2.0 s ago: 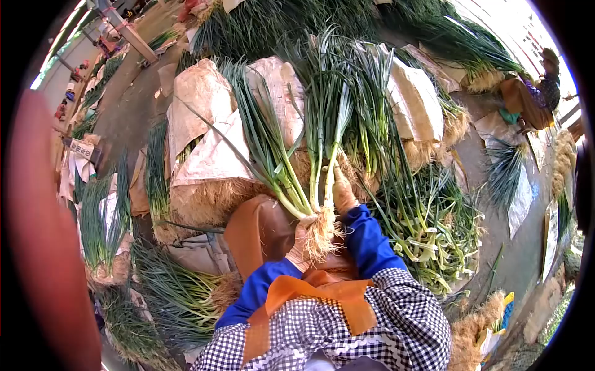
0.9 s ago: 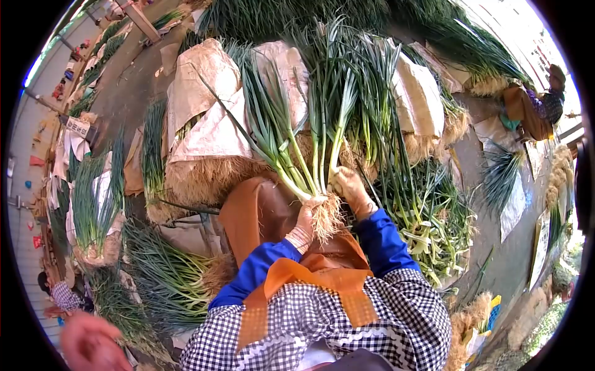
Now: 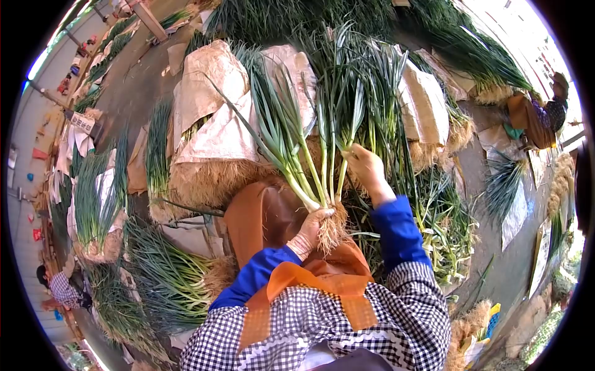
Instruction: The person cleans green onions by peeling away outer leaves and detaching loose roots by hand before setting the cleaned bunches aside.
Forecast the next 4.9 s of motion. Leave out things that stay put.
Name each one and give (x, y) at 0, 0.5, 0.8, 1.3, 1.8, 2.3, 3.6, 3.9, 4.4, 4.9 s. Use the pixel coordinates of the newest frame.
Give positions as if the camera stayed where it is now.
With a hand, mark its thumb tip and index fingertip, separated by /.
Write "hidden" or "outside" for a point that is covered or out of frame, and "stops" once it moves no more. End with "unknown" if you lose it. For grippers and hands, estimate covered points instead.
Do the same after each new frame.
bunch of green onions: (311, 147) (279, 158) (227, 145) (266, 86) (298, 16) (287, 14) (53, 249) (93, 319) (179, 318) hidden
left hand: (330, 212)/(337, 204) (258, 223)/(277, 216) (158, 179)/(203, 166) (117, 20)/outside unknown
right hand: (346, 155)/(347, 153) (393, 115)/(391, 116) (339, 177)/(335, 164) (350, 189)/(350, 187) (297, 108)/(295, 95) (243, 103)/(238, 93) (337, 163)/(336, 162) (339, 160)/(339, 158) (352, 174)/(349, 170) (369, 216)/(375, 204)

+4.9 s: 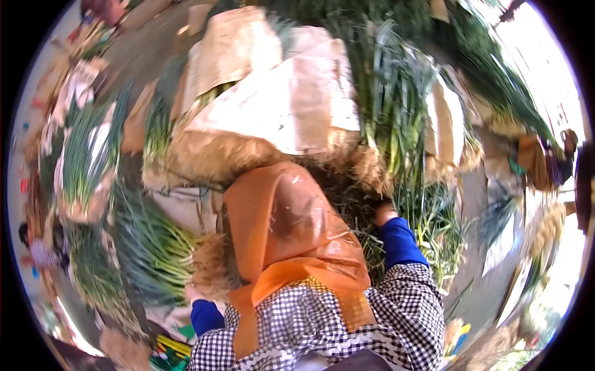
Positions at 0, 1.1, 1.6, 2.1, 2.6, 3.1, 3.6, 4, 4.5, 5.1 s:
bunch of green onions: hidden (386, 150) (380, 147) (375, 140) (371, 132) (371, 148) (379, 148) (379, 145) (383, 148) (377, 146)
left hand: (191, 278)/(195, 274) (366, 209)/(366, 206) (362, 205)/(353, 201) (354, 193)/(360, 200) (346, 181)/(357, 179) (346, 196)/(352, 199) (348, 196)/(355, 199) (351, 195)/(355, 196) (348, 195)/(356, 197) (344, 188)/(352, 193)
right hand: (373, 220)/(380, 209) (388, 170)/(374, 179) (373, 172)/(375, 180) (373, 169)/(361, 172) (388, 151)/(391, 152) (363, 163)/(366, 167) (376, 163)/(376, 168) (367, 161)/(364, 165) (373, 230)/(373, 237) (381, 222)/(377, 233)

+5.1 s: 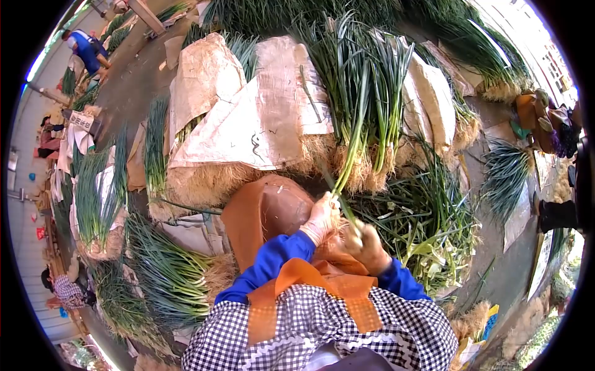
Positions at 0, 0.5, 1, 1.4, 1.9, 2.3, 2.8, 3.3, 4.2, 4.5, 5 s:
bunch of green onions: (353, 144) (328, 115) (335, 141) (337, 140) (339, 148) (348, 147) (357, 144) (361, 147) (333, 139) (337, 147) (335, 144)
left hand: (327, 192)/(337, 195) (329, 177)/(335, 174) (360, 208)/(360, 195) (349, 203)/(344, 198) (346, 201)/(340, 197) (346, 201)/(344, 195) (344, 195)/(347, 197) (355, 208)/(352, 206) (342, 196)/(345, 189) (346, 206)/(347, 203) (342, 201)/(343, 200)
right hand: (359, 223)/(357, 235) (373, 152)/(385, 147) (373, 168)/(374, 172) (352, 187)/(357, 193) (349, 193)/(353, 197) (379, 226)/(388, 228) (344, 254)/(347, 253) (355, 174)/(353, 170) (369, 166)/(365, 167) (355, 185)/(359, 188) (395, 255)/(399, 251)

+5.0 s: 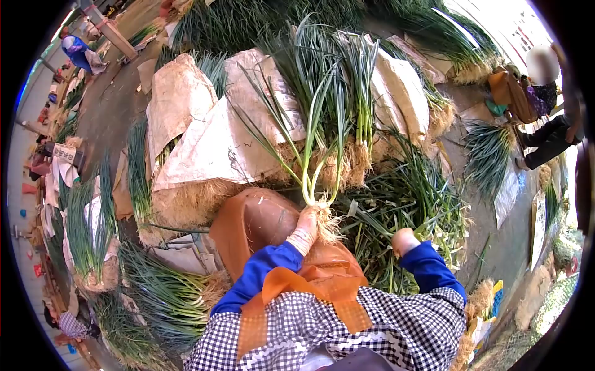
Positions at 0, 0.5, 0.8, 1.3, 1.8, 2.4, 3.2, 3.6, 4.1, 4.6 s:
bunch of green onions: (309, 148) (329, 126) (303, 122) (317, 148) (318, 148) (317, 148) (312, 148) (314, 148) (308, 134) (310, 131)
left hand: (323, 203)/(324, 202) (332, 212)/(338, 199) (310, 190)/(315, 186) (333, 209)/(334, 203) (332, 208)/(331, 202) (331, 206)/(328, 202) (318, 197)/(323, 194) (312, 199)/(320, 199) (318, 196)/(321, 184) (316, 199)/(326, 194)
right hand: (385, 249)/(389, 245) (359, 144)/(364, 144) (358, 153)/(357, 154) (342, 178)/(339, 183) (348, 170)/(352, 169) (346, 180)/(346, 180) (383, 228)/(388, 225) (323, 197)/(325, 205) (341, 152)/(338, 165) (346, 208)/(351, 209)

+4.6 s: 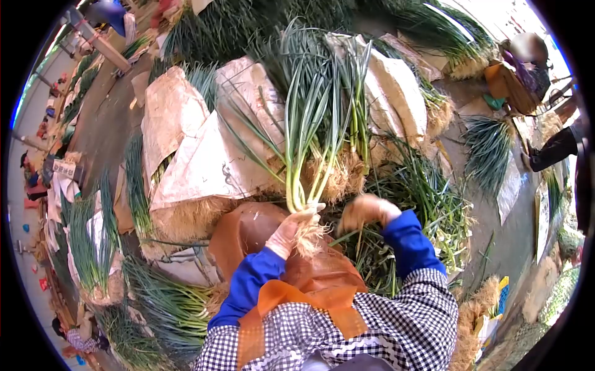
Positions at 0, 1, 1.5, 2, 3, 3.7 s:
bunch of green onions: (302, 144) (306, 165) (302, 163) (303, 158) (308, 162) (270, 185)
left hand: (312, 214)/(321, 207) (333, 227)/(329, 217) (327, 225)/(321, 214) (317, 222)/(319, 213) (313, 221)/(320, 218) (238, 250)/(251, 247)
right hand: (343, 220)/(349, 220) (321, 189)/(326, 185) (326, 179)/(330, 183) (374, 207)/(379, 211) (366, 214)/(376, 187) (307, 193)/(305, 174)

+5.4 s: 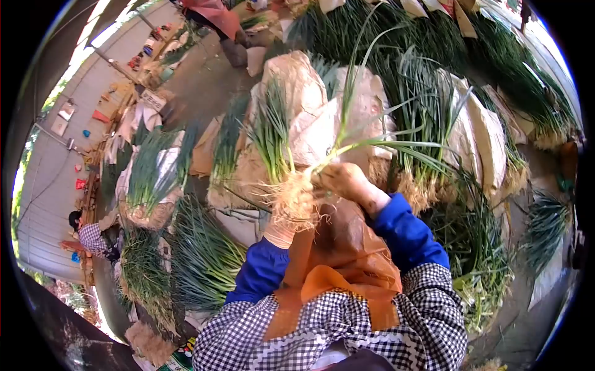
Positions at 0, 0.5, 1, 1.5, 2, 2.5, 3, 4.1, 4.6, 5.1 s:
bunch of green onions: (302, 153) (310, 136) (296, 152) (349, 180) (359, 181) (359, 180) (354, 179) (354, 178) (356, 174) (337, 143)
left hand: (291, 179)/(301, 177) (293, 169)/(308, 161) (329, 176)/(339, 166) (389, 236)/(393, 229) (394, 235)/(394, 227) (386, 226)/(391, 222) (384, 227)/(385, 221) (389, 227)/(386, 217) (388, 225)/(391, 221) (362, 197)/(368, 192)
right hand: (317, 191)/(317, 182) (428, 223)/(428, 221) (422, 183)/(420, 184) (411, 186)/(410, 189) (426, 203)/(427, 211) (453, 257)/(457, 261) (399, 225)/(404, 228) (453, 251)/(459, 250) (397, 232)/(397, 230) (428, 177)/(435, 176)

